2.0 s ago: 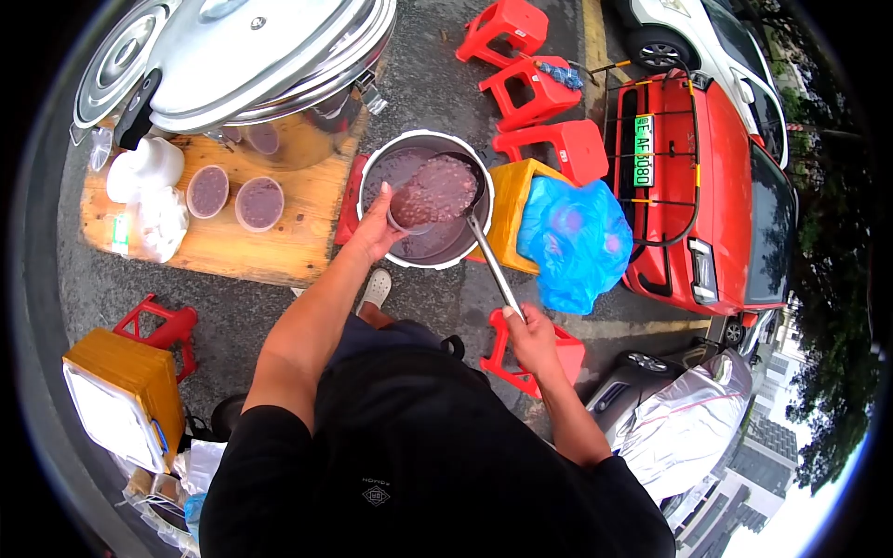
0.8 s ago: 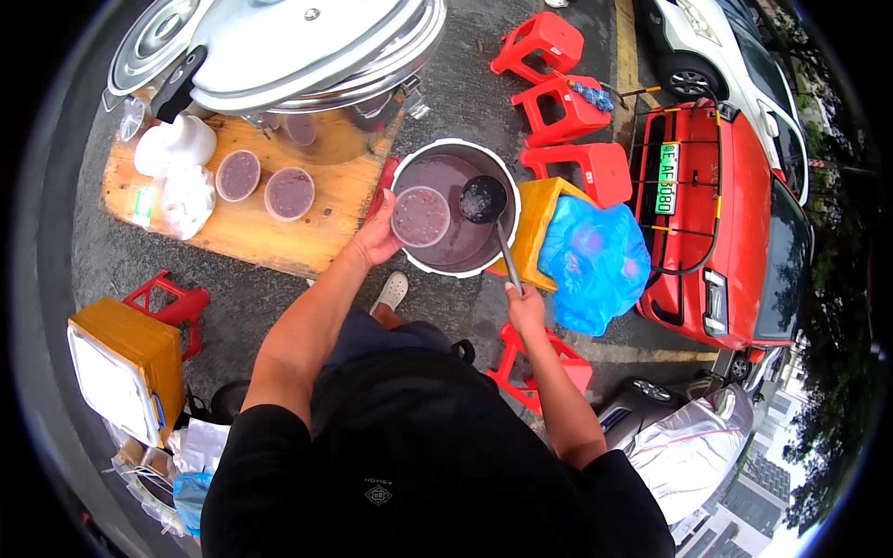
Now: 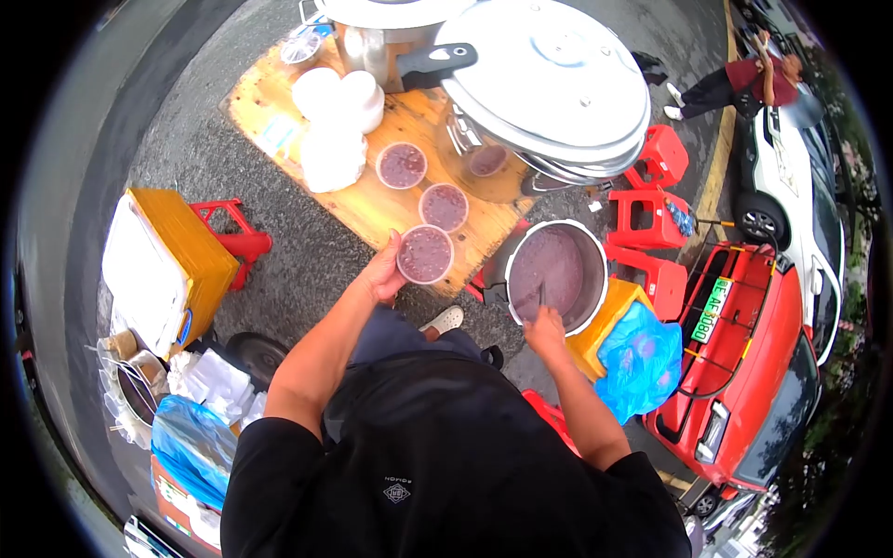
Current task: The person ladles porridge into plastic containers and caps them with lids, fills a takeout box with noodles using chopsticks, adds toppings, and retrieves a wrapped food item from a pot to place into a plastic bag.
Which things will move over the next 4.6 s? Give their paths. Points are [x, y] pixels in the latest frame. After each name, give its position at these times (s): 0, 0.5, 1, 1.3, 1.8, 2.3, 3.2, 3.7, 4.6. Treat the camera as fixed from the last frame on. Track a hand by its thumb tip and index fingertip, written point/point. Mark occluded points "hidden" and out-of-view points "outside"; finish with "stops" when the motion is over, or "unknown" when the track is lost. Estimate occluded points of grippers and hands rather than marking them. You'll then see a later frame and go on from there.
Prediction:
plastic container of porridge: [424, 254] [383, 239] [385, 225] stops
small stack of clear lids: [318, 92] [318, 92] [318, 92] [318, 92] [318, 92] [311, 87] [360, 203] [373, 218] [319, 265]
left hand: [391, 227]/[426, 233] [354, 209]/[389, 213] [298, 184]/[301, 187] [286, 103]/[285, 114] [301, 98]/[299, 106] [292, 91]/[293, 97] [339, 211]/[340, 199] [376, 245]/[366, 229] [312, 227]/[323, 236]
right hand: [528, 324]/[542, 310] [372, 262]/[368, 203] [371, 243]/[371, 191] [372, 244]/[374, 193] [373, 242]/[380, 196] [383, 242]/[396, 207] [358, 206]/[364, 206] [375, 225]/[379, 226] [398, 221]/[399, 210]

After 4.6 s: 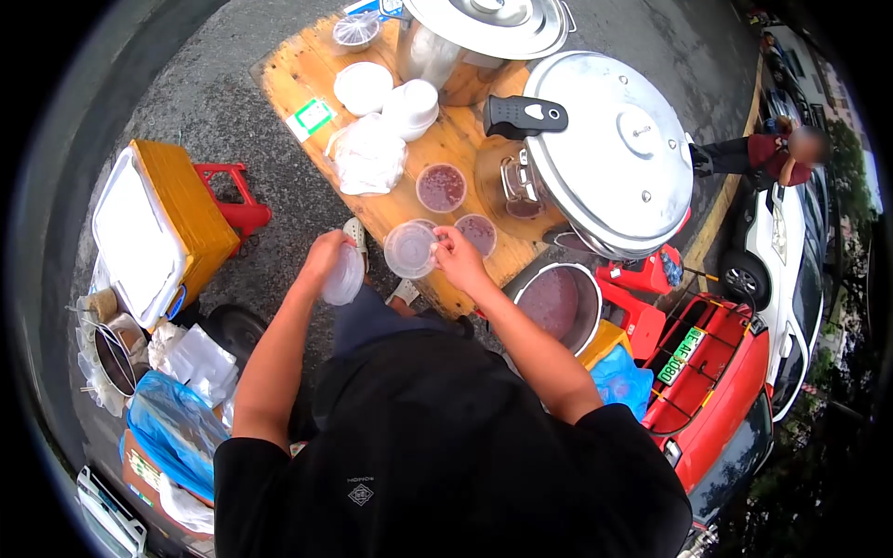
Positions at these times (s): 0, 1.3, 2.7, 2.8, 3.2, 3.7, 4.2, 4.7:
small stack of clear lids: [342, 273] [387, 296] [401, 288] [411, 280] [452, 244] [454, 238] [426, 259] [432, 267]
left hand: [343, 235]/[351, 246] [395, 252]/[396, 255] [379, 246]/[386, 252] [391, 238]/[400, 246] [442, 263]/[437, 256] [444, 250]/[439, 245] [448, 214]/[438, 224] [450, 229]/[439, 235]
right hand: [432, 247]/[433, 234] [433, 270]/[450, 255] [421, 281]/[424, 272] [425, 281]/[431, 269] [468, 239]/[477, 234] [484, 252]/[486, 252] [493, 247]/[497, 229] [493, 251]/[499, 231]

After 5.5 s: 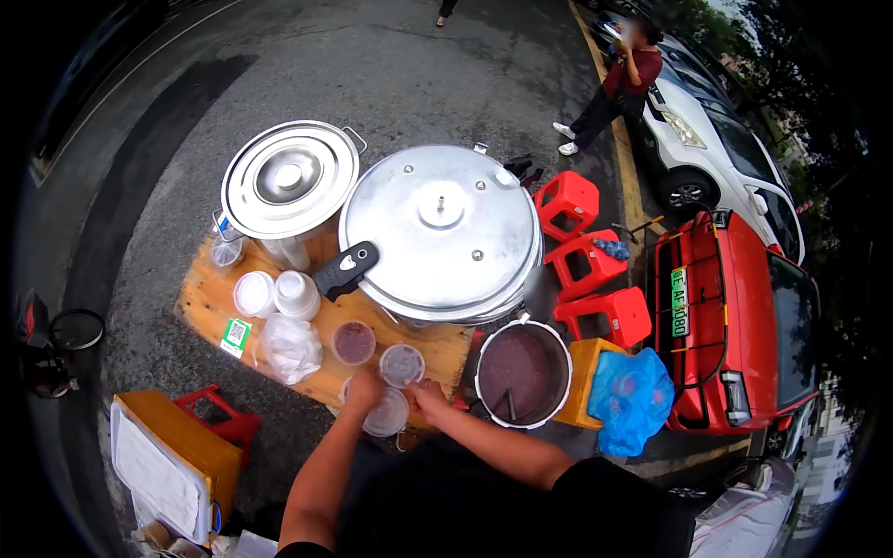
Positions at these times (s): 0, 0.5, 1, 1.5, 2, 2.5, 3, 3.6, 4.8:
small stack of clear lids: [384, 412] [375, 386] [345, 362] [268, 336] [257, 293] stops
clear round lid: hidden hidden hidden [318, 343] [344, 339] [335, 336] [338, 338] [340, 343] [347, 346]
left hand: [379, 374]/[377, 374] [341, 371]/[348, 373] [344, 380]/[338, 372] [243, 329]/[240, 323] [239, 296]/[236, 295] [245, 308]/[246, 309] [335, 338]/[332, 346] [348, 353]/[348, 358] [353, 363]/[344, 362]
right hand: [404, 384]/[408, 389] [376, 377]/[376, 364] [338, 366]/[342, 367] [350, 343]/[353, 338] [374, 344]/[375, 326] [364, 345]/[367, 323] [361, 345]/[364, 322] [362, 366]/[364, 327] [372, 357]/[373, 341]

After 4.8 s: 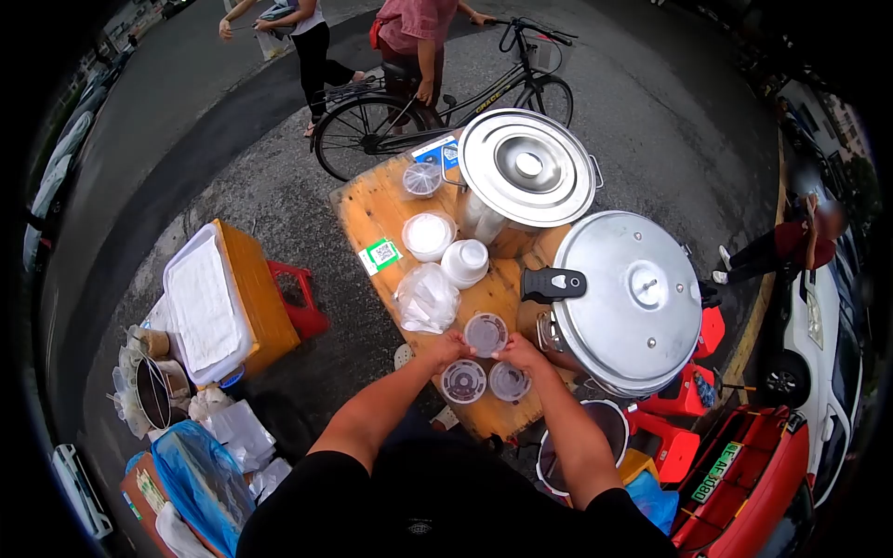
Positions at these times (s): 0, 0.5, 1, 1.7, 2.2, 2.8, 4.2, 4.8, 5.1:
plastic bin lid with white towel: [205, 304] [205, 304] [205, 304] [205, 304] [211, 307] [216, 294] [195, 455] [175, 478] [175, 478]
left hand: [476, 350]/[467, 344] [476, 352]/[471, 347] [480, 356]/[481, 347] [370, 415]/[367, 414] [259, 445]/[261, 446] [348, 532]/[352, 532] outside outside outside
right hand: [492, 356]/[500, 342] [488, 357]/[496, 339] [489, 357]/[499, 339] [469, 377]/[473, 365] [247, 328]/[255, 319] [245, 315]/[253, 315] [218, 483]/[213, 458] [181, 461]/[177, 452] [202, 357]/[192, 347]

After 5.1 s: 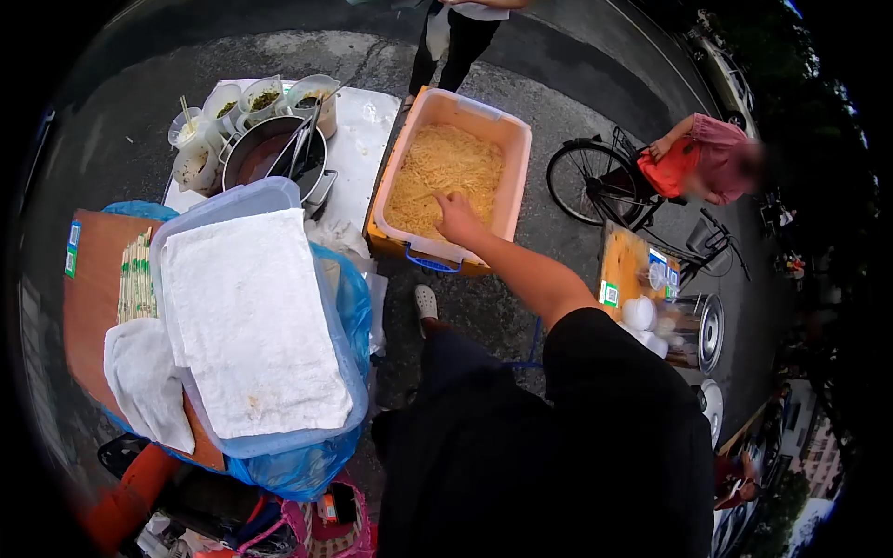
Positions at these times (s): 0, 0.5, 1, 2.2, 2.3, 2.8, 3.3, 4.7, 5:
white foam takeout box: hidden [343, 405] [333, 355] [328, 326] [329, 301] [385, 182] [413, 197] [404, 198] [411, 186]
pair of long wooden chopsticks: hidden hidden [487, 201] [460, 215] [464, 218] [501, 184] [496, 178] [509, 170] [540, 168]
left hand: [235, 544]/[239, 537] [297, 396]/[293, 385] [315, 352]/[302, 337] [311, 331]/[307, 323] [313, 305]/[311, 305] [384, 185]/[376, 189] [385, 196]/[412, 200] [379, 198]/[401, 201] [381, 189]/[414, 188]
right hand: [441, 218]/[437, 197] [474, 165]/[473, 166] [482, 196]/[483, 199] [447, 206]/[442, 209] [450, 209]/[445, 211] [503, 177]/[498, 178] [491, 175]/[489, 178] [506, 166]/[500, 170] [548, 164]/[540, 164]

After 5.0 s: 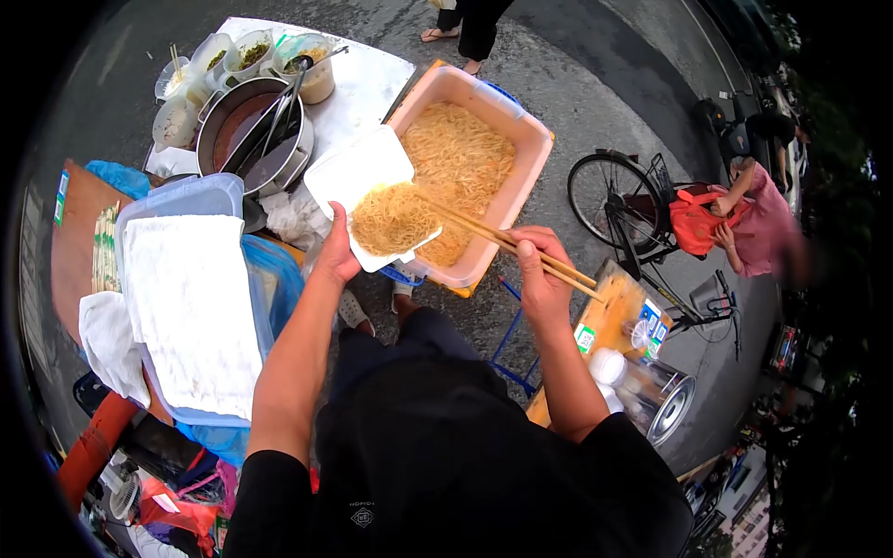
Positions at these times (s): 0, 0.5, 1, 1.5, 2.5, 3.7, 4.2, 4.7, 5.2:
plastic bin lid with white towel: [190, 306] [190, 306] [190, 306] [190, 306] [190, 306] [200, 288] [430, 180] [449, 175] [456, 169]
white foam takeout box: [373, 198] [384, 193] [349, 211] [351, 224] [363, 239] [248, 384] [383, 376] [374, 344] [289, 249]
pair of long wooden chopsticks: [511, 244] [503, 251] [389, 296] [434, 249] [493, 205] hidden hidden hidden hidden
left hand: [334, 201]/[379, 198] [337, 198]/[384, 191] [302, 216]/[358, 205] [283, 232]/[354, 210] [308, 226]/[339, 209] [215, 405]/[210, 360] [339, 392]/[341, 342] [333, 359]/[333, 309] [249, 256]/[263, 216]
right hand: [522, 243]/[513, 237] [498, 236]/[492, 226] [375, 302]/[370, 292] [414, 244]/[423, 240] [488, 196]/[487, 198] [269, 348]/[263, 335] [483, 281]/[467, 251] [482, 253]/[492, 256] [482, 247]/[499, 256]

